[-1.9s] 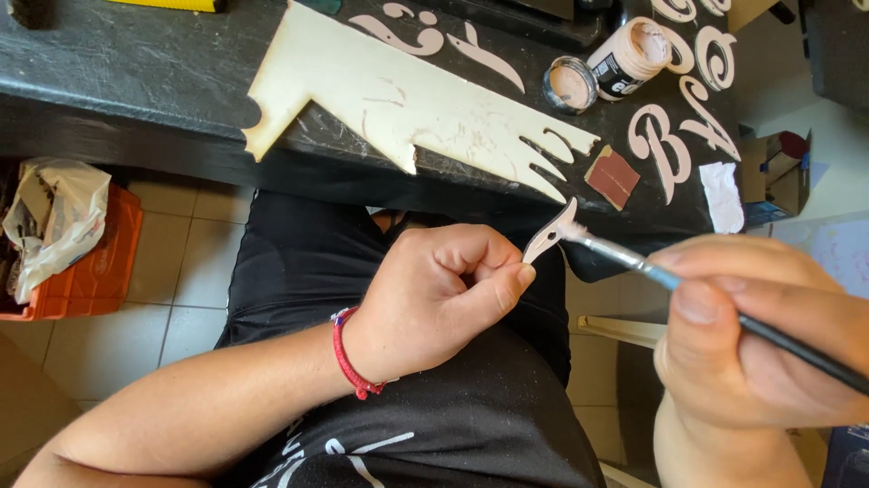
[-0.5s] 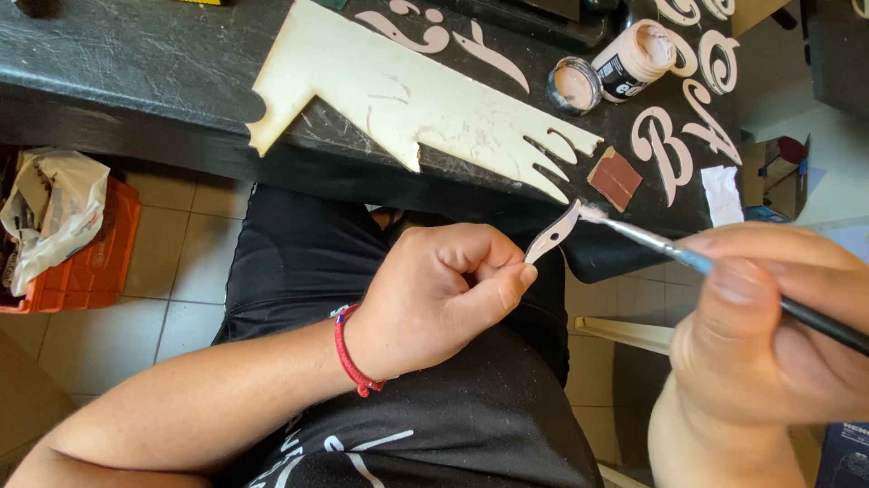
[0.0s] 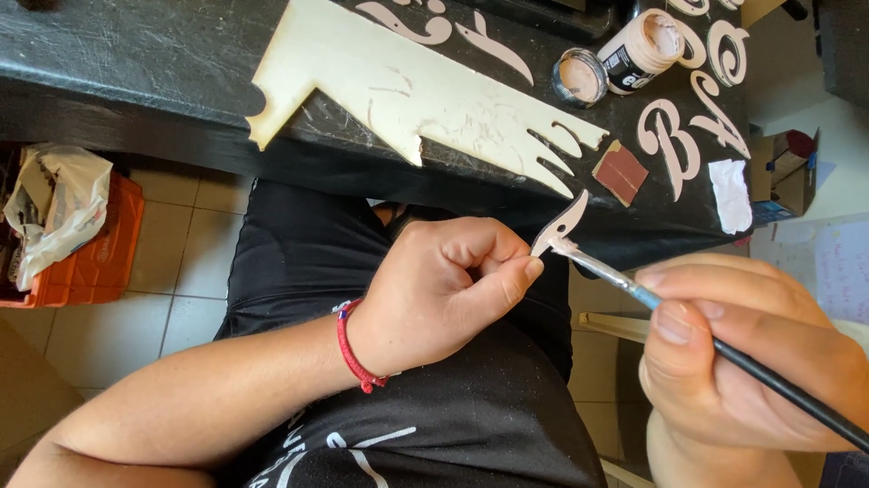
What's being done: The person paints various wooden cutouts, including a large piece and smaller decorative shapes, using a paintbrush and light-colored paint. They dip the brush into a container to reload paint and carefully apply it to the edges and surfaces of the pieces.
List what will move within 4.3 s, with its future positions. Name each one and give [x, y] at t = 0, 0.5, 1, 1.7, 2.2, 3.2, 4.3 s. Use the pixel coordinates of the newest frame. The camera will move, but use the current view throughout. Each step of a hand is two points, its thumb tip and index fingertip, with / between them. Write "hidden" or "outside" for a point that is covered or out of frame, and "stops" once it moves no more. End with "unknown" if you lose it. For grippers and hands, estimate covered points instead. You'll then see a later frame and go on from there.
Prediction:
paintbrush with black and blue handle: [693, 325] [698, 328] [710, 338] [731, 303] [838, 327] [700, 274] [623, 171]
small wavy wooden cutout with hole: [559, 228] [558, 228] [557, 228] [558, 229] [550, 249] hidden hidden
left hand: [534, 264]/[513, 289] [534, 265]/[512, 289] [530, 263]/[509, 288] [534, 268]/[510, 293] [515, 270]/[507, 278] [442, 70]/[432, 79] [470, 153]/[466, 110]
right hand: [679, 303]/[729, 312] [686, 304]/[724, 317] [693, 313]/[727, 329] [720, 287]/[766, 286] [868, 361]/[832, 321] [713, 295]/[705, 274] [599, 158]/[600, 159]

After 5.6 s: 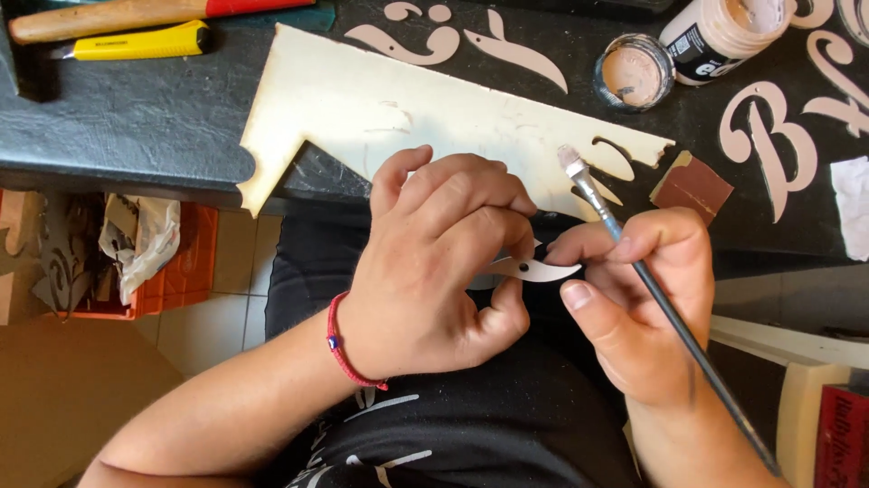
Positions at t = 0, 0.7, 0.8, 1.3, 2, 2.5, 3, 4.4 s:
paintbrush with black and blue handle: [656, 291] [679, 372] [681, 388] outside outside outside outside outside
small wavy wooden cutout with hole: [530, 270] [522, 351] [520, 366] [467, 458] [471, 470] [470, 467] [466, 471] [460, 465]
left hand: [509, 273]/[520, 254] [511, 367]/[511, 349] [509, 385]/[507, 368] outside/[456, 423] outside/[463, 427] outside/[463, 426] outside/[456, 433] [445, 485]/[449, 427]
right hand: [576, 292]/[630, 254] [588, 354]/[649, 325] [587, 368]/[648, 337] outside outside outside outside outside

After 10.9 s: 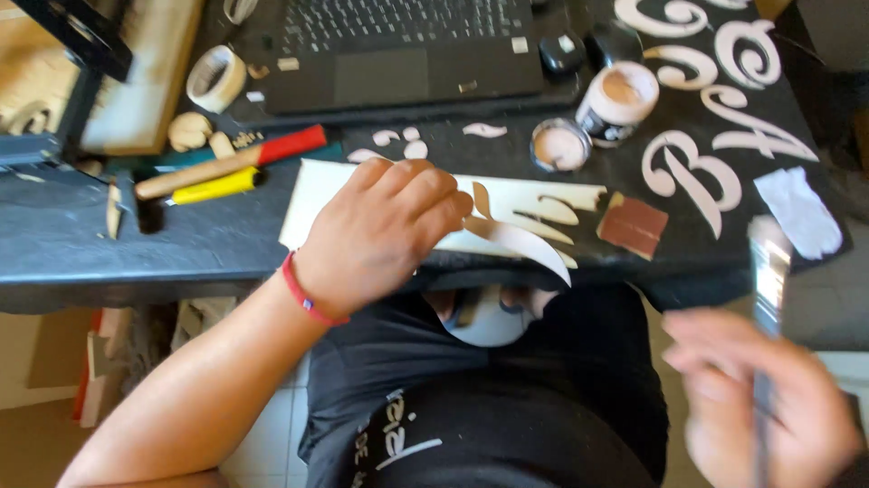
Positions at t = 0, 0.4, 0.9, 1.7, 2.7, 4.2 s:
paintbrush with black and blue handle: [764, 373] [646, 423] [629, 427] [583, 380] [531, 183] [558, 205]
long curved wooden cutout with leaf-shaped branch: [513, 239] [522, 338] [440, 340] [469, 319] [480, 249] [477, 246]
left hand: [454, 215]/[464, 203] [457, 338]/[449, 290] [444, 339]/[464, 348] [476, 341]/[495, 349] [492, 267]/[510, 289] [489, 267]/[499, 298]
right hand: [715, 378]/[720, 351] [572, 377]/[616, 387] [608, 449]/[616, 365] [545, 374]/[587, 342] [504, 183]/[517, 193] [532, 203]/[548, 206]

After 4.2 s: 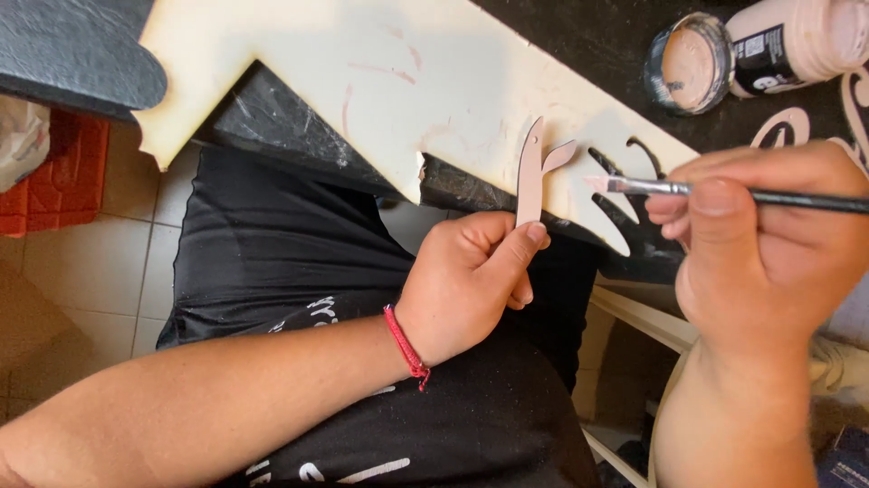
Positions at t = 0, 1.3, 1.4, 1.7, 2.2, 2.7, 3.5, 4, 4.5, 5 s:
paintbrush with black and blue handle: [740, 195] outside outside outside outside outside outside outside outside outside
long curved wooden cutout with leaf-shaped branch: [531, 183] [528, 393] [535, 412] [534, 418] [532, 418] [532, 420] [531, 425] [535, 436] [526, 425] [524, 362]
left hand: [540, 225]/[536, 271] [519, 460]/[544, 431] [522, 481]/[549, 451] outside/[554, 462] outside/[548, 471] outside/[548, 476] outside/[550, 481] outside outside/[544, 482] [501, 440]/[538, 420]
right hand: [703, 175]/[699, 179] outside outside outside outside outside outside outside outside outside

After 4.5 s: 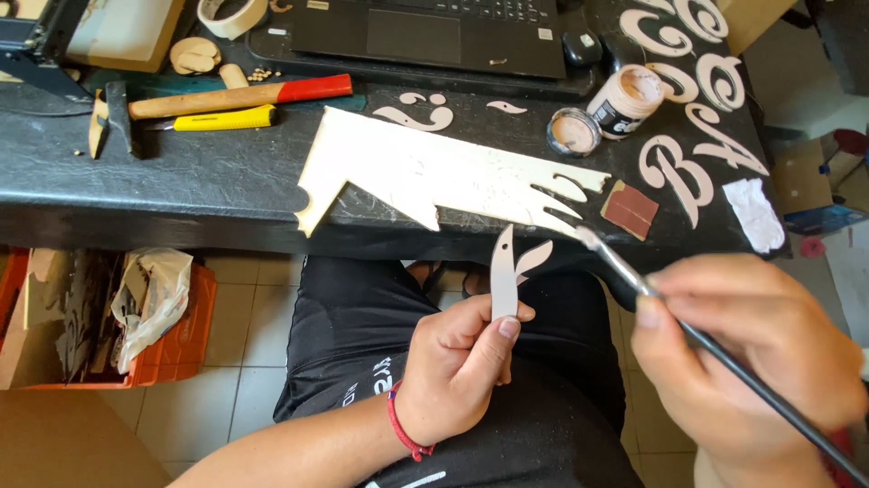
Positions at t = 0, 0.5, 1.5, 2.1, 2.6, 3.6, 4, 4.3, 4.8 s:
paintbrush with black and blue handle: [706, 343] [768, 174] [752, 50] [713, 90] [726, 69] [715, 225] [657, 295] [641, 375] [682, 380]
long curved wooden cutout with leaf-shaped branch: [504, 279] [501, 263] [452, 264] [428, 289] [461, 243] [524, 210] [519, 264] [516, 291] [529, 315]
left hand: [507, 317]/[529, 318] [501, 306]/[526, 304] [464, 284]/[472, 301] [453, 305]/[458, 311] [474, 249]/[482, 273] [512, 242]/[493, 277] [502, 306]/[469, 340] [496, 342]/[466, 374] [502, 368]/[469, 397]
right hand: [629, 299]/[659, 305] [708, 157]/[734, 153] [707, 60]/[706, 54] [675, 74]/[682, 71] [684, 64]/[690, 61] [752, 234]/[761, 217] [658, 297]/[688, 298] [643, 387]/[659, 367] [681, 404]/[706, 392]

